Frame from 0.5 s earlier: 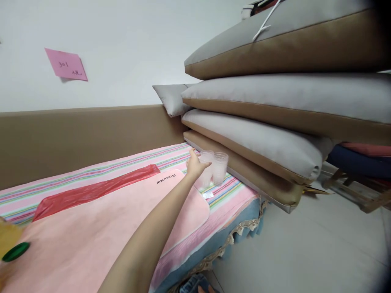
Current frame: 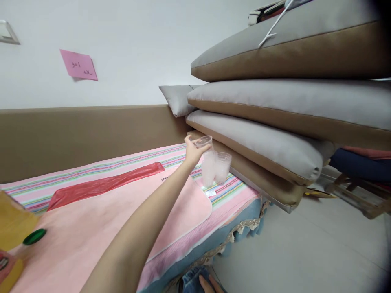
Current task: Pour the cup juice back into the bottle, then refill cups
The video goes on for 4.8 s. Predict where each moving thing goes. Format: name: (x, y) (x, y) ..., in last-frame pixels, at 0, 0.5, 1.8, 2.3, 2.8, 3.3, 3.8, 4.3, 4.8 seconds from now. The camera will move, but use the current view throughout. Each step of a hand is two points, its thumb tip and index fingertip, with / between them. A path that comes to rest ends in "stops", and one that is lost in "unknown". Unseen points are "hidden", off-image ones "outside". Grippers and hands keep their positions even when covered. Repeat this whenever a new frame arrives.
large uncapped juice bottle with green handle: (7, 271) (7, 271) (7, 271) outside outside outside outside outside outside
clear plastic cup: (203, 146) (141, 216) (145, 231) stops
left hand: (210, 146)/(193, 135) (143, 219)/(130, 193) (44, 275)/(33, 243) outside outside outside outside outside outside

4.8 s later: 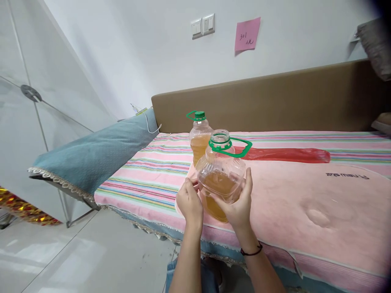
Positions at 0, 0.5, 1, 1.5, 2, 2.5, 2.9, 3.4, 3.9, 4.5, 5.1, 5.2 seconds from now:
large uncapped juice bottle with green handle: (221, 177) (326, 218) outside outside outside outside outside outside outside outside outside outside
left hand: (187, 179)/(202, 180) (275, 210)/(271, 182) unknown
right hand: (210, 192)/(249, 167) (321, 243)/outside unknown

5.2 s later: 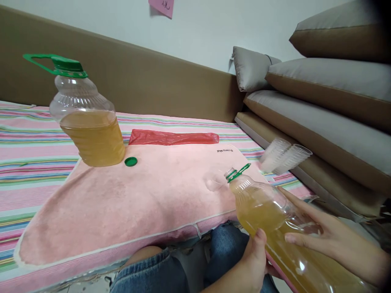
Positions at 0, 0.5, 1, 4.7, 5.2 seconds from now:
left hand: (258, 230)/(273, 225) (255, 227)/(272, 224) (254, 226)/(271, 224) (253, 215)/(264, 211) (263, 238)/(254, 198)

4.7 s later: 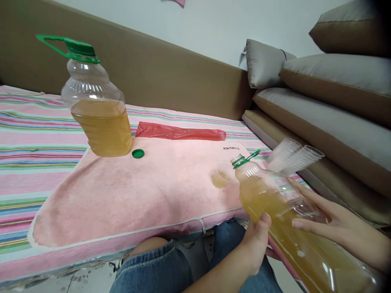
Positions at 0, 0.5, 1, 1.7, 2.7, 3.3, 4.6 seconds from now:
large uncapped juice bottle with green handle: (290, 221) (280, 222) (184, 183) (114, 152) (87, 155) stops
clear plastic cup: (220, 176) (220, 176) (220, 176) (220, 176) (220, 176) (221, 177) (237, 138)
left hand: (263, 213)/(272, 209) (283, 235)/(267, 195) (168, 235)/(163, 173) outside (135, 195)/(118, 181) (228, 187)/(211, 166) (245, 140)/(237, 127)

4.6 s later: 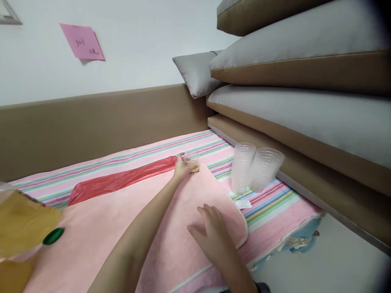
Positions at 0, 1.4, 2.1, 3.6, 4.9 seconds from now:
large uncapped juice bottle with green handle: (12, 275) (12, 275) (12, 275) (12, 275) (5, 271)
clear plastic cup: hidden (244, 152) (243, 152) (156, 245) (158, 244)
left hand: (198, 166)/(186, 154) (254, 179)/(232, 142) (250, 170)/(232, 137) (139, 281)/(133, 225) outside
right hand: (192, 226)/(198, 208) (240, 184)/(249, 174) (241, 185)/(250, 176) (184, 220)/(197, 198) outside

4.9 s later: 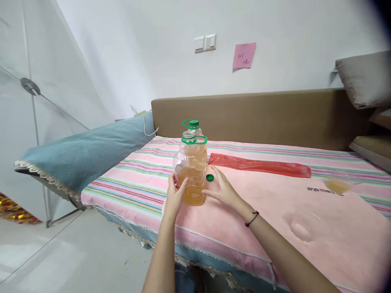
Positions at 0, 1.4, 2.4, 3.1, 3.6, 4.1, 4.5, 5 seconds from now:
large uncapped juice bottle with green handle: (191, 173) (371, 280) outside outside outside outside outside outside
left hand: (187, 177)/(180, 170) outside/(284, 189) outside outside outside outside outside outside
right hand: (203, 190)/(211, 164) outside unknown

